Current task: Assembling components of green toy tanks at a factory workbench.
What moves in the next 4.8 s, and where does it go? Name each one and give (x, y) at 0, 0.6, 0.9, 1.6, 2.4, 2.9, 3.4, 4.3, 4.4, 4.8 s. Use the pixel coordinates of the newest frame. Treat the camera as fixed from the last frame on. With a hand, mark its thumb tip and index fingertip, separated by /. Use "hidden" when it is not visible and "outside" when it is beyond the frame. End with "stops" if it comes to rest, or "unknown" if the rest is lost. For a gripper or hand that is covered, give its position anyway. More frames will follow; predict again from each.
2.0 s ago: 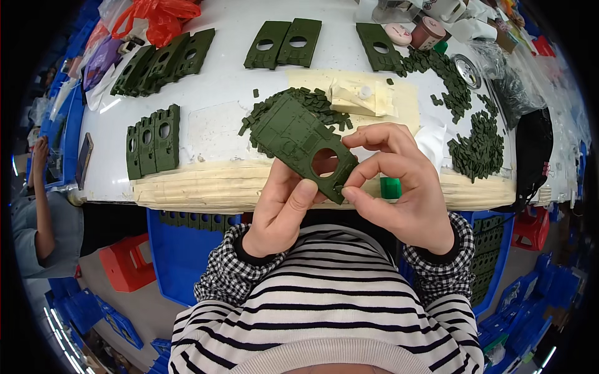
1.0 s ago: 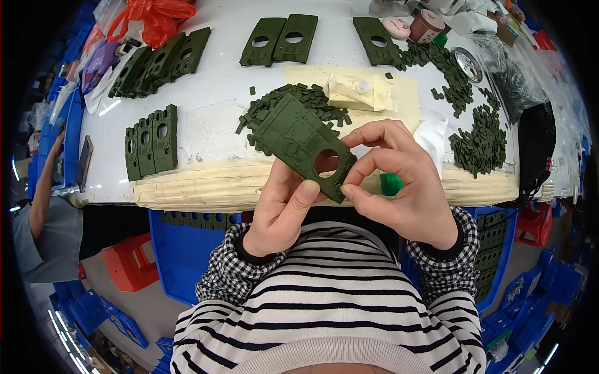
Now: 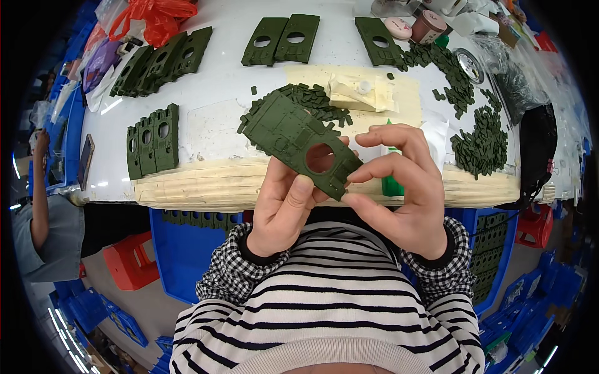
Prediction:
green toy tank hull: (301, 144) (304, 142) (343, 174) (287, 114) (233, 47) (229, 50) stops
green toy tank hull: (167, 137) (167, 137) (167, 137) (167, 137) (167, 137) (168, 130) (315, 164) (303, 197) (299, 191) (295, 184)
left hand: (304, 175)/(309, 127) (299, 171)/(313, 123) (314, 174)/(353, 151) (283, 162)/(244, 117) (238, 74)/(214, 59) (178, 138)/(163, 131) (323, 192)/(288, 143) (284, 240)/(333, 159) (279, 235)/(326, 157) (275, 222)/(319, 151)
right hand: (352, 198)/(360, 181) (339, 207)/(343, 187) (389, 156)/(382, 120) (369, 146)/(378, 98) (371, 182)/(368, 170) (378, 177)/(374, 167) (327, 193)/(333, 147) (442, 101)/(447, 98) stops

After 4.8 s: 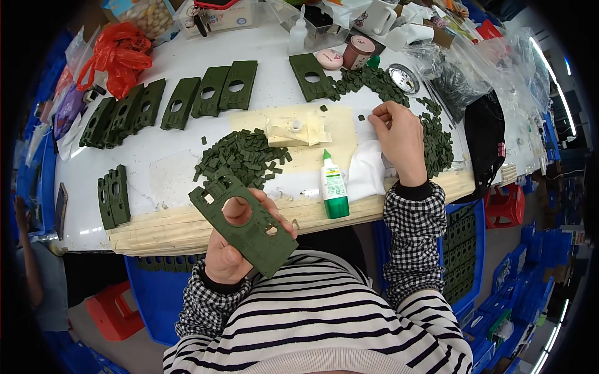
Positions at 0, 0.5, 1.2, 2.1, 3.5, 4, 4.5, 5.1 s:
green toy tank hull: (244, 222) (246, 222) (257, 210) (261, 219) (263, 223) (208, 215) (213, 209) (282, 225)
small green plastic hatch piece: hidden (367, 118) (317, 187) (292, 196) (292, 200) hidden hidden hidden
small green rectangular plastic piece: hidden hidden hidden hidden hidden (278, 170) (290, 177) (309, 187)
left hand: (231, 256)/(262, 190) (235, 253)/(262, 191) (283, 231)/(255, 186) (290, 235)/(261, 192) (293, 240)/(262, 200) (230, 239)/(192, 185) (223, 230)/(213, 168) (266, 238)/(291, 200)
right hand: (374, 119)/(380, 117) (373, 119)/(378, 117) (321, 194)/(317, 174) (299, 204)/(300, 200) (298, 205)/(305, 202) (290, 174)/(295, 170) (287, 181)/(290, 174) (317, 187)/(313, 175)

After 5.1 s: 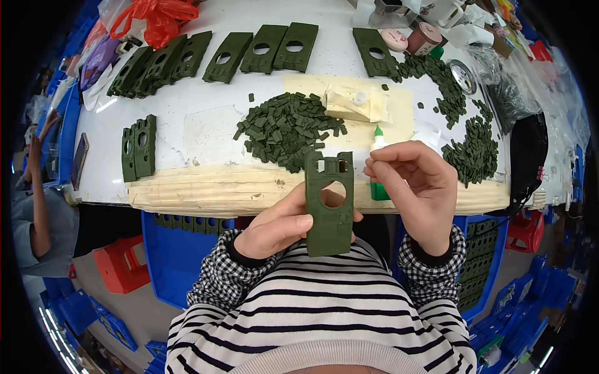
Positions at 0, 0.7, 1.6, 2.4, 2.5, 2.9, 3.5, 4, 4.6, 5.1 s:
green toy tank hull: (329, 202) (333, 196) (332, 195) (332, 196) (333, 196) (333, 207) (325, 226) (326, 224) (319, 245) (310, 210)
small green rectangular plastic piece: (367, 166) (358, 175) (336, 170) (337, 172) (337, 172) hidden hidden hidden hidden hidden
left hand: (311, 214)/(340, 176) (326, 217)/(340, 172) (331, 221)/(341, 171) (332, 224)/(344, 178) (333, 224)/(344, 179) (319, 223)/(341, 184) (300, 225)/(338, 216) (311, 230)/(336, 215) (268, 201)/(331, 233) (331, 251)/(332, 168)
right hand: (375, 168)/(374, 154) (361, 180)/(363, 175) (343, 179)/(346, 177) (342, 182)/(349, 177) (343, 182)/(350, 177) (342, 185)/(361, 166) (353, 240)/(340, 174) (358, 202)/(344, 183) (352, 259)/(350, 204) (373, 229)/(403, 170)

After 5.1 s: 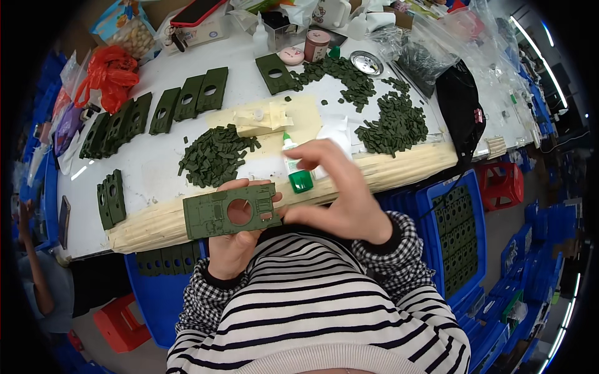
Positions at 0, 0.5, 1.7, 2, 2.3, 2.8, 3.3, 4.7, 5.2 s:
green toy tank hull: (230, 210) (211, 212) (227, 171) (223, 167) (221, 163) (226, 160) (226, 163) (221, 163) (264, 174)
small green plastic tab: hidden hidden (307, 148) (288, 149) (280, 155) (263, 177) (258, 179) (251, 179) hidden
left hand: (248, 236)/(246, 176) (219, 237)/(227, 180) (240, 187)/(239, 142) (234, 181)/(229, 139) (232, 176)/(224, 137) (241, 179)/(227, 137) (239, 181)/(224, 142) (232, 180)/(225, 139) (235, 182)/(281, 173)
right hand: (287, 213)/(292, 155) (373, 120)/(371, 121) (312, 149)/(304, 138) (293, 149)/(286, 138) (286, 157)/(282, 147) (271, 179)/(271, 173) (267, 180)/(268, 176) (266, 197)/(255, 179) (285, 151)/(275, 131)

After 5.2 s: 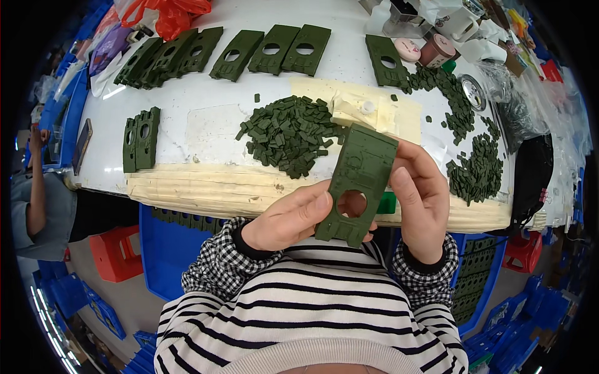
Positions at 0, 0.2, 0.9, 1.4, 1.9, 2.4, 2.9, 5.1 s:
green toy tank hull: (358, 186) (361, 184) (312, 154) (307, 165) (306, 166) (306, 166) (331, 163) (361, 145)
left hand: (325, 186)/(371, 187) (323, 185)/(367, 186) (322, 188)/(332, 125) (332, 203)/(325, 124) (331, 204)/(327, 129) (324, 201)/(327, 125) (308, 174)/(347, 139) unknown
right hand: (394, 171)/(386, 138) (391, 170)/(386, 145) (358, 222)/(381, 197) (348, 211)/(364, 194) (350, 209)/(364, 195) (341, 224)/(371, 195) (383, 193)/(384, 192) (391, 198)/(362, 192)

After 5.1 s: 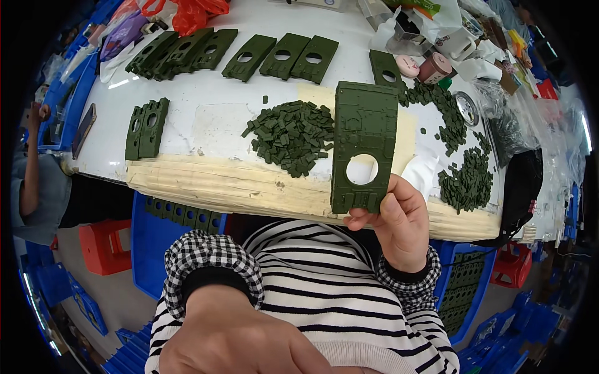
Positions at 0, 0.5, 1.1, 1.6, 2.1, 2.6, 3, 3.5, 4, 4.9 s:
green toy tank hull: (363, 147) (363, 148) (316, 156) (314, 170) (321, 187) (324, 184) (315, 170) (312, 153) (334, 159) hidden
left hand: outside (266, 162)/(270, 136) (328, 200)/(319, 119) (336, 217)/(317, 123) (340, 226)/(317, 129) (338, 224)/(316, 133) (332, 217)/(313, 125) (325, 196)/(306, 119) (319, 179)/(338, 131) unknown
right hand: (387, 196)/(361, 190) (392, 192)/(364, 186) (385, 188)/(380, 171) (353, 217)/(367, 201) (358, 215)/(366, 202) (358, 214)/(367, 203) (358, 217)/(362, 201) (353, 224)/(354, 201) (364, 229)/(365, 205) (370, 222)/(382, 210)

